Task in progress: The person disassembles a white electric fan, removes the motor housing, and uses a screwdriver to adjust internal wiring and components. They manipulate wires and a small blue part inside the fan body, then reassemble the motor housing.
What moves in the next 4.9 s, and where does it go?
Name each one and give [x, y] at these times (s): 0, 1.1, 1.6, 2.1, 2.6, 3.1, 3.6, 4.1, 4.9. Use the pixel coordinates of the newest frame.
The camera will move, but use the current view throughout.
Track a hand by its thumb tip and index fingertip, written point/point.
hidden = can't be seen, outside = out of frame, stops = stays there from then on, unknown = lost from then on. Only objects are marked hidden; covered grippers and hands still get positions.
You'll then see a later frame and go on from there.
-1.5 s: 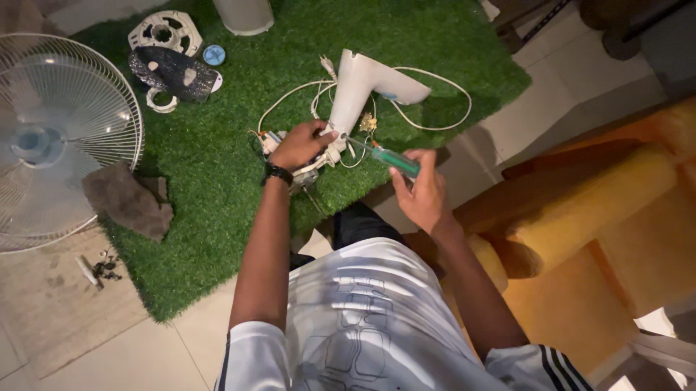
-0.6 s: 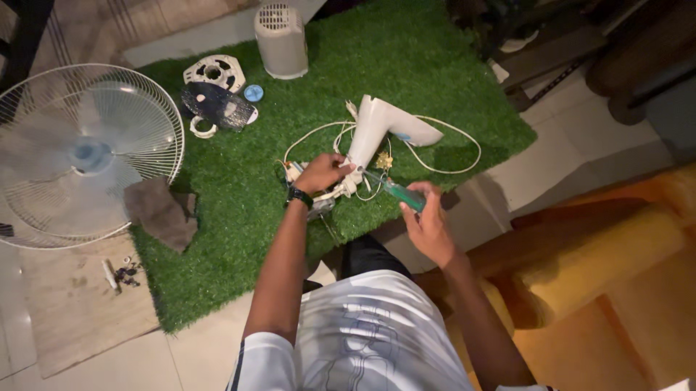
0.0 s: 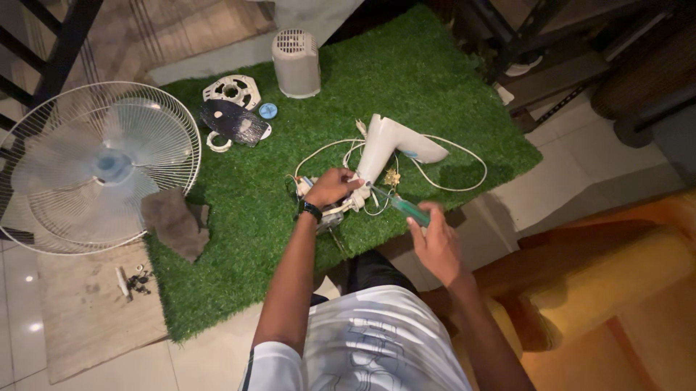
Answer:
green-handled screwdriver: [401, 205] [396, 203] [397, 204] [398, 202] [398, 203] [398, 214] [399, 213] [399, 214] [408, 248]
white fan body with motor and cord: [374, 155] [372, 158] [371, 157] [372, 157] [375, 157] [379, 163] [383, 160] [380, 161] [348, 161]
left hand: [361, 183]/[354, 181] [358, 186]/[354, 175] [358, 185]/[356, 173] [358, 186]/[357, 174] [367, 176]/[357, 178] [370, 180]/[367, 176] [371, 179]/[370, 174] [370, 181]/[368, 174] [339, 182]/[326, 161]
right hand: [409, 219]/[426, 205] [400, 211]/[417, 203] [398, 212]/[414, 210] [403, 213]/[418, 201] [401, 225]/[404, 200] [399, 219]/[409, 217] [394, 217]/[411, 230] [397, 225]/[410, 229] [404, 262]/[417, 265]

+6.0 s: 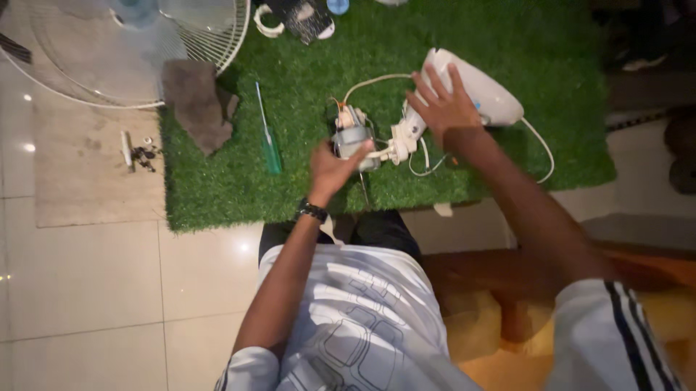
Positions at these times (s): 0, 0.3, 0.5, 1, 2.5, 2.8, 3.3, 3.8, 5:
white fan body with motor and cord: [426, 100] [430, 98] [434, 104] [468, 99] [384, 131] [389, 142] [393, 152] [404, 149] [362, 115]
left hand: [368, 148]/[342, 141] [374, 150]/[344, 138] [372, 150]/[337, 128] [365, 132]/[340, 44] [331, 44]/[314, 23] [332, 27]/outside [402, 17]/outside [409, 46]/outside [252, 74]/[250, 39]
right hand: [438, 124]/[409, 91] [431, 114]/[415, 100] [438, 114]/[428, 100] [437, 109]/[450, 87] [365, 157]/[409, 100] [373, 167]/[407, 110] [368, 168]/[408, 122] [378, 158]/[421, 118] [356, 145]/[380, 92]

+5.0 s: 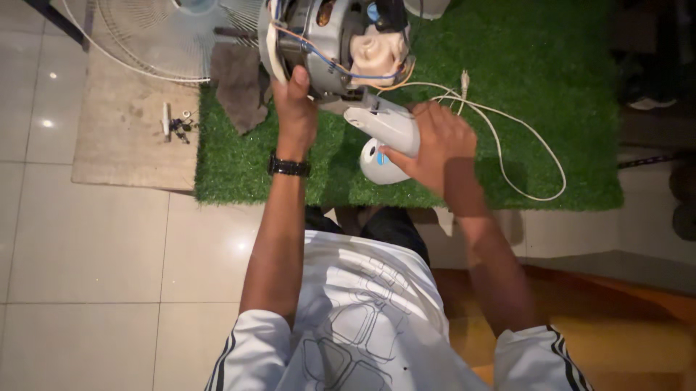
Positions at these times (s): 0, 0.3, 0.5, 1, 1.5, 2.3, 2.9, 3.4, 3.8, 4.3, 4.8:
green-handled screwdriver: [305, 132] [305, 132] [305, 132] [291, 122] [288, 191] [297, 183] [303, 184] [302, 181] [298, 175] [303, 172] [309, 170]
left hand: [299, 76]/[298, 46] [309, 72]/[313, 43] [307, 77]/[310, 56] [302, 139]/[279, 131] [298, 204]/[285, 195] [311, 192]/[296, 185] [315, 194]/[299, 185] [313, 193]/[296, 186] [307, 186]/[290, 175] [299, 187]/[299, 171] [305, 178]/[312, 183]
right hand: [382, 154]/[411, 109] [386, 154]/[406, 109] [387, 156]/[405, 126] [383, 151]/[405, 116] [380, 146]/[402, 107] [377, 148]/[401, 112] [379, 148]/[401, 114] [379, 147]/[401, 113] [379, 148]/[403, 113] [379, 148]/[403, 111] [379, 150]/[404, 119]

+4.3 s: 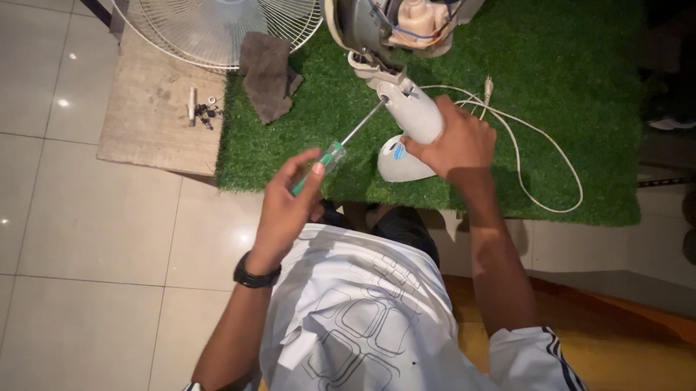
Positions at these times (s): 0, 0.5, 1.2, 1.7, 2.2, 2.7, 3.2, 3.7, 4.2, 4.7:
green-handled screwdriver: [335, 153] [337, 154] [338, 151] [325, 159] [338, 113] stops
white fan body with motor and cord: [414, 112] [413, 119] [416, 121] [442, 119] [447, 125] [446, 128] [440, 136] [433, 141] [403, 137] [344, 137]
left hand: [323, 171]/[325, 156] [331, 163]/[335, 169] [333, 157]/[329, 162] [319, 169]/[321, 172] [341, 128]/[330, 109] [354, 50]/[364, 38] [368, 30]/outside [378, 83]/[377, 45] [289, 76]/[301, 38] [201, 103]/[231, 51]
right hand: [404, 141]/[432, 107] [404, 144]/[432, 115] [409, 150]/[439, 120] [436, 153]/[466, 123] [438, 155]/[468, 131] [436, 156]/[466, 131] [428, 162]/[457, 129] [422, 164]/[450, 128] [454, 166]/[461, 140] [436, 174]/[438, 145]

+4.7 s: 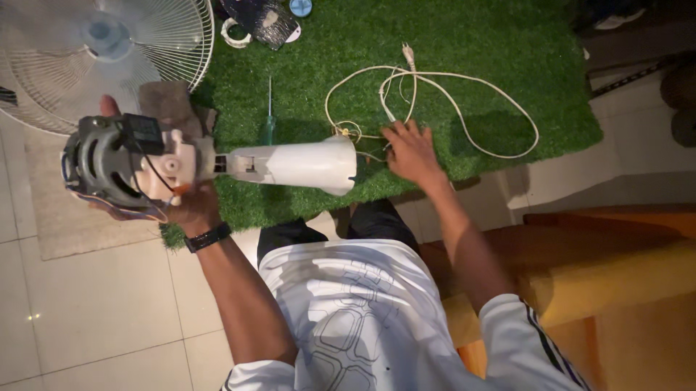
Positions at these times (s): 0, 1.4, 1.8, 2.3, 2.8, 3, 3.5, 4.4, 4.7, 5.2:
white fan body with motor and cord: [283, 165] [293, 158] [294, 157] [287, 154] [293, 151] [297, 145] [300, 145] stops
small round blue knob: [300, 7] [300, 7] [300, 7] [300, 7] [300, 7] [300, 7] [300, 7] [300, 7] [304, 22] [405, 125]
left hand: [118, 197]/[131, 129] [164, 203]/[187, 166] [156, 194]/[189, 163] [201, 189]/[231, 198] [295, 176]/[287, 166] [321, 158]/[306, 152] [355, 168]/[349, 151] [370, 191]/[361, 157] [356, 199]/[343, 168] [338, 209]/[348, 216]
right hand: [395, 157]/[386, 129] [341, 186]/[332, 120] [340, 185]/[332, 124] [336, 184]/[332, 132] [339, 184]/[337, 131] [339, 180]/[344, 115] [385, 136]/[378, 119] [302, 22]/outside [300, 18]/[305, 12] [405, 125]/[405, 113]

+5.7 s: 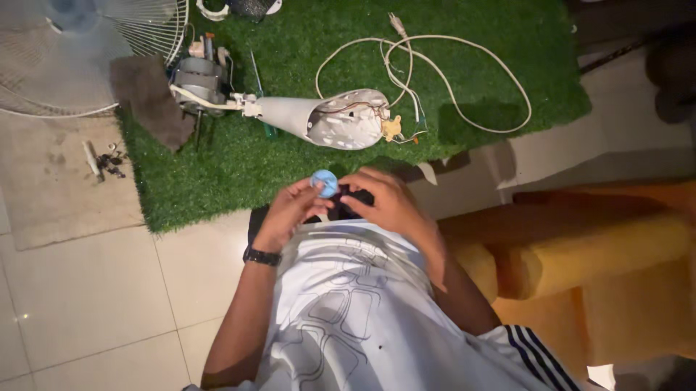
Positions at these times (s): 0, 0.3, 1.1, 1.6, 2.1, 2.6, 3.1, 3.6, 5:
white fan body with motor and cord: [288, 114] [288, 114] [288, 114] [289, 110] [288, 98] [288, 98] [282, 91] [281, 70] [282, 72]
small round blue knob: [324, 184] [325, 142] hidden hidden [350, 119] [350, 120] [352, 116] hidden hidden
left hand: [319, 183]/[328, 181] [323, 144]/[328, 140] [332, 133]/[330, 122] [332, 129]/[334, 120] [332, 127]/[336, 120] [335, 127]/[341, 119] [338, 129]/[340, 113] [342, 120]/[344, 105] [347, 114]/[351, 107]
right hand: [348, 198]/[345, 182] [397, 190]/[395, 180] [361, 170]/[369, 145] [354, 150]/[353, 141] [350, 143]/[350, 135] [352, 144]/[352, 134] [348, 139]/[350, 130] [350, 107]/[352, 103] [360, 93]/[360, 94]

